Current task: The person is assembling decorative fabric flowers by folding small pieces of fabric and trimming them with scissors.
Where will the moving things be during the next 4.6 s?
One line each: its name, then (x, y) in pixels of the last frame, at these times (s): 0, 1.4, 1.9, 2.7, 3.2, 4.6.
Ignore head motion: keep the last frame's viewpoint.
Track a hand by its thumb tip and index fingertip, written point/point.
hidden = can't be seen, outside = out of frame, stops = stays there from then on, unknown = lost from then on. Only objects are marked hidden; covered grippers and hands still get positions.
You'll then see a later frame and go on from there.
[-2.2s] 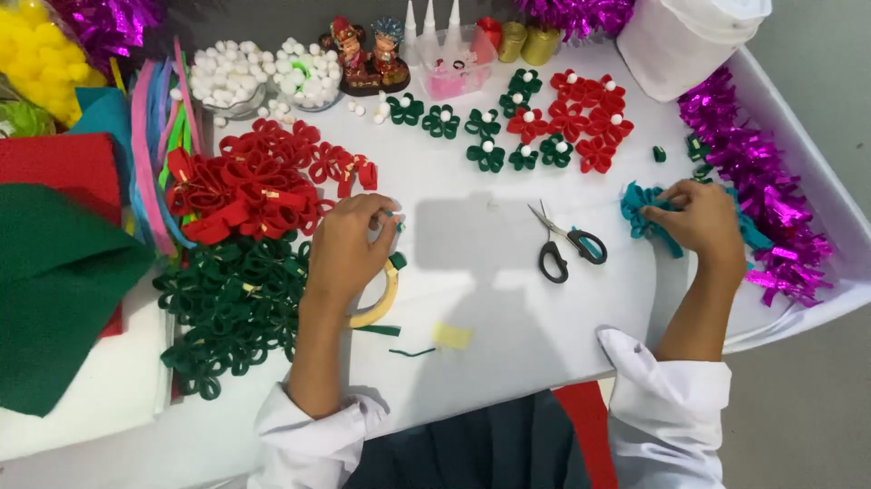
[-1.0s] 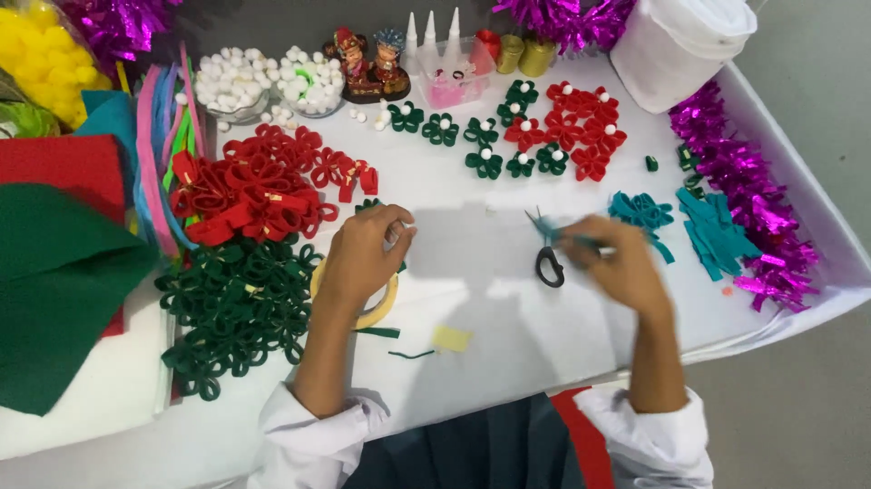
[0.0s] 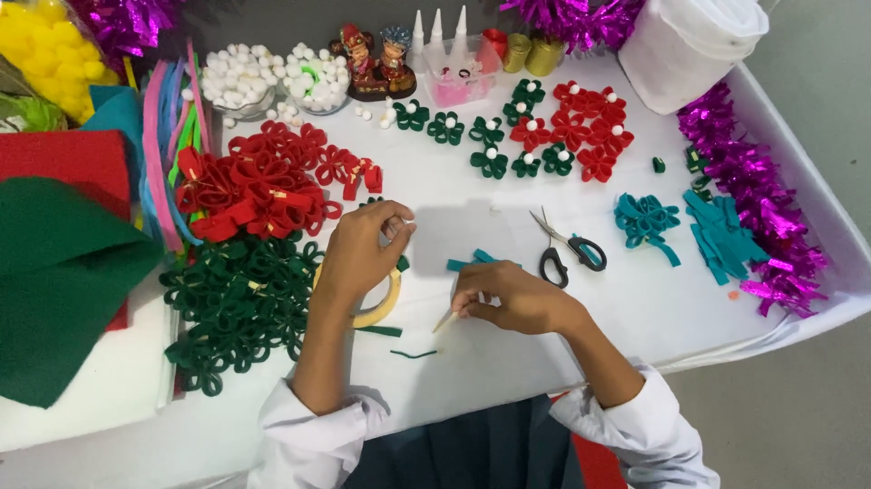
yellow tape piece: (444, 321) (435, 251) (425, 213) (448, 221) (452, 221) (445, 230)
left hand: (407, 230)/(411, 218) (444, 249)/(445, 241) (437, 234)/(429, 196) (457, 254)/(449, 211) (460, 248)/(451, 212) (453, 256)/(446, 223)
right hand: (464, 310)/(456, 318) (462, 242)/(456, 242) (477, 233)/(473, 229) (463, 247)/(461, 248) stops

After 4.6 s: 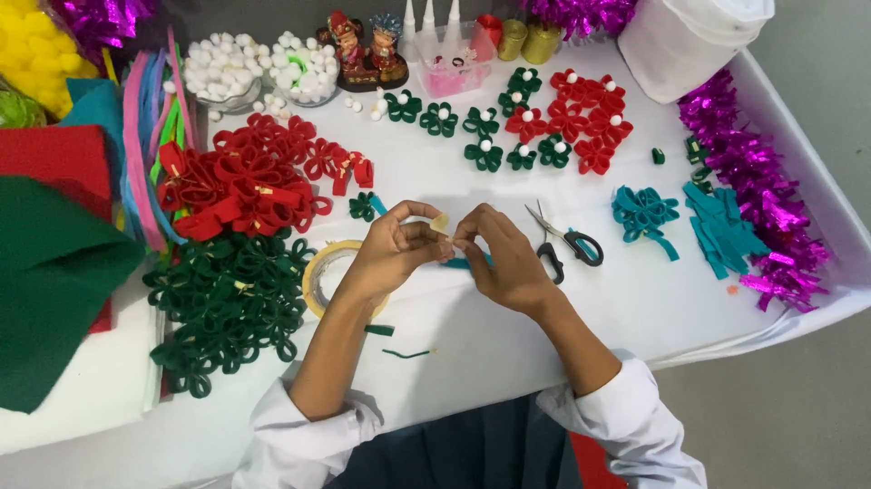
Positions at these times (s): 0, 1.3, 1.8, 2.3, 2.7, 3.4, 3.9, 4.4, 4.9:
yellow tape piece: (440, 224) (416, 175) (424, 183) (428, 185) (435, 191) (413, 183) (409, 184) (423, 191) (430, 192)
teal felt strip: hidden hidden hidden (467, 230) (465, 225) (490, 207) (476, 211) (472, 213) (469, 226)
left hand: (448, 252)/(442, 217) (425, 231)/(394, 161) (429, 234)/(404, 167) (442, 246)/(410, 169) (454, 250)/(421, 173) (450, 236)/(409, 168) (458, 232)/(391, 175) (470, 239)/(400, 182) (476, 244)/(408, 184)
right hand: (462, 241)/(459, 244) (457, 271)/(442, 262) (447, 277)/(438, 267) (494, 217)/(504, 205) (509, 208)/(527, 201) (520, 201)/(541, 199) (507, 210)/(526, 209) (498, 220)/(517, 215) (491, 223)/(509, 216)

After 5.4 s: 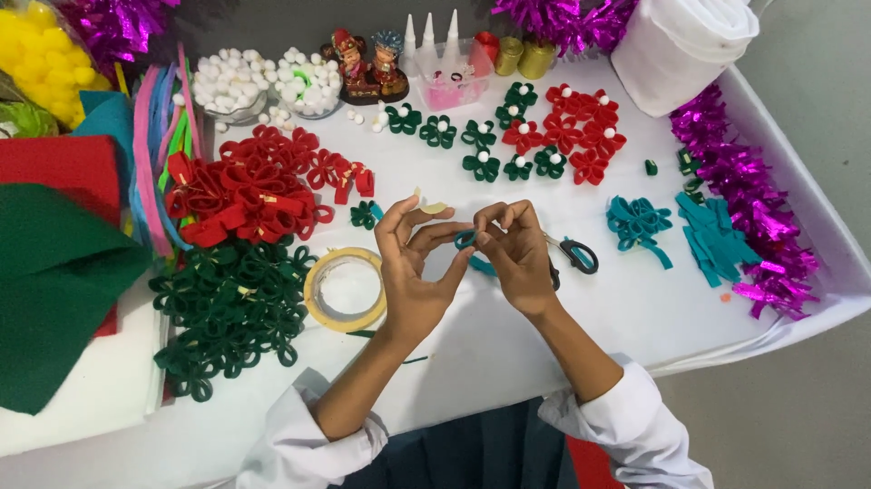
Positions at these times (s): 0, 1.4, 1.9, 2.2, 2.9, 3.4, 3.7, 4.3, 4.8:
yellow tape piece: (431, 206) (416, 198) (416, 198) (415, 204) (421, 207) (424, 209) stops
teal felt strip: (465, 239) (448, 234) (453, 234) (450, 237) (453, 240) (455, 242) (455, 242) (454, 242) (474, 226)
left hand: (469, 251)/(412, 195) (449, 239)/(395, 190) (451, 240)/(398, 190) (454, 241)/(403, 194) (455, 241)/(406, 197) (460, 247)/(408, 199) (461, 246)/(406, 200) (459, 245)/(412, 201) (457, 247)/(414, 203)
right hand: (480, 232)/(502, 226) (475, 236)/(469, 231) (469, 238)/(470, 229) (467, 240)/(467, 235) (466, 240)/(467, 235) (466, 239)/(466, 233) (468, 236)/(474, 231) (465, 239)/(466, 234) (492, 226)/(492, 230)

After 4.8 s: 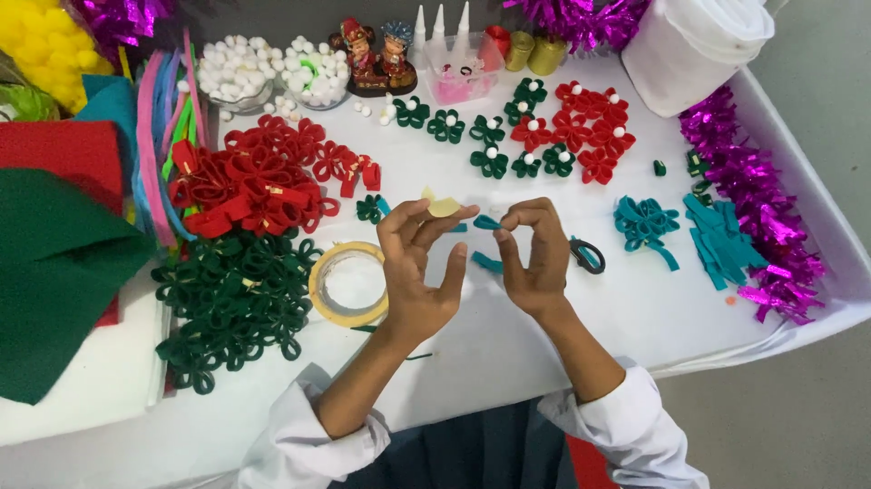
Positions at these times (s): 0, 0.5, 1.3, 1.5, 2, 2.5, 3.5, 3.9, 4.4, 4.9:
yellow tape piece: (441, 205) (430, 199) (411, 184) (413, 184) (401, 181) (445, 201) (422, 195) stops
teal felt strip: (457, 227) (457, 227) (457, 227) (457, 227) (463, 213) (471, 217) (489, 225) (484, 227) (485, 225) (478, 227)
left hand: (470, 245)/(428, 198) (452, 237)/(410, 191) (425, 216)/(396, 177) (427, 219)/(397, 177) (430, 219)/(386, 172) (468, 241)/(438, 203) (464, 232)/(402, 187) (461, 230)/(401, 187) (472, 233)/(410, 187) (457, 229)/(406, 186)
right hand: (503, 223)/(503, 228) (509, 218)/(509, 226) (502, 220)/(495, 215) (473, 232)/(463, 220) (473, 227)/(469, 226) (478, 225)/(470, 222) (482, 228)/(488, 214) (485, 229)/(486, 217) (478, 230)/(480, 225) (473, 237)/(471, 227)

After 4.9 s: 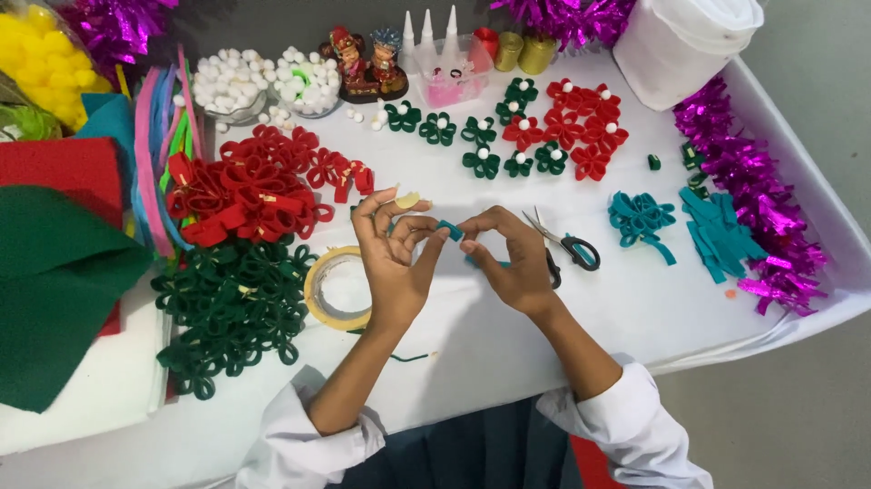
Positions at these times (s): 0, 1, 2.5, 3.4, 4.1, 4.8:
yellow tape piece: (407, 200) (449, 213) (415, 222) (416, 220) (409, 216) (407, 217)
teal felt strip: (450, 230) (468, 259) (448, 240) (449, 239) (454, 229) (462, 226)
left hand: (445, 232)/(393, 191) (467, 265)/(440, 196) (456, 247)/(404, 224) (456, 246)/(403, 221) (446, 237)/(400, 216) (434, 236)/(398, 217)
right hand: (461, 239)/(459, 230) (475, 228)/(466, 222) (459, 232)/(460, 238) (462, 237)/(458, 233) (472, 228)/(471, 225) (478, 226)/(476, 228)

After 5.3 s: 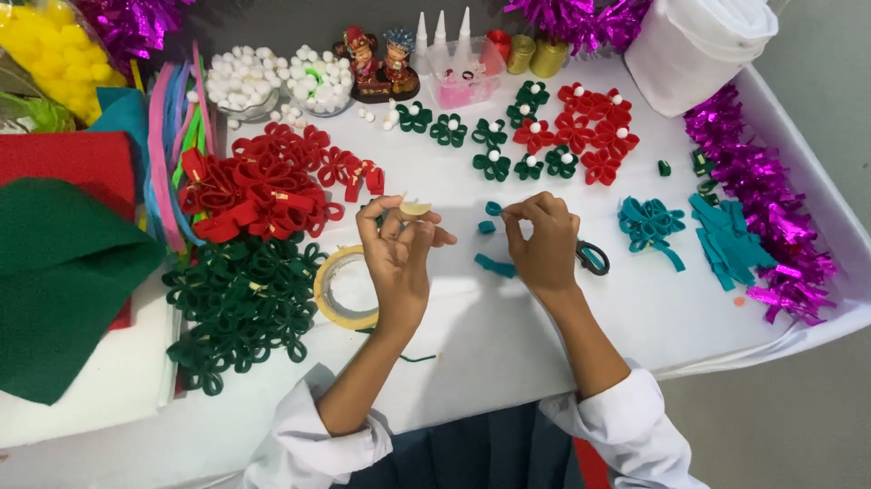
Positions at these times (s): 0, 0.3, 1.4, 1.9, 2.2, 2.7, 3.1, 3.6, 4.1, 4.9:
yellow tape piece: (414, 208) (422, 206) (441, 201) (433, 199) (440, 212) (441, 204) (432, 205) (441, 204) (443, 202) (447, 195)
teal felt strip: (491, 265) (491, 265) (496, 220) (486, 241) (477, 242) (477, 240) (472, 236) (473, 240) (477, 244) (408, 268)
black-handled scissors: (588, 255) (588, 255) (588, 255) (588, 255) (588, 255) (588, 255) (588, 255) (588, 255) (588, 255) (559, 249)
left hand: (425, 222)/(398, 200) (436, 223)/(405, 196) (478, 251)/(426, 191) (466, 239)/(429, 195) (470, 242)/(432, 202) (484, 251)/(437, 203) (468, 246)/(423, 202) (481, 251)/(435, 198) (479, 250)/(438, 200) (410, 273)/(440, 183)
right hand: (509, 213)/(506, 213) (509, 217)/(505, 219) (510, 219)/(510, 209) (492, 235)/(485, 240) (479, 238)/(477, 238) (483, 233)/(484, 232) (482, 236)/(477, 228) (484, 236)/(483, 233) (494, 218)/(487, 221) (556, 272)/(571, 249)

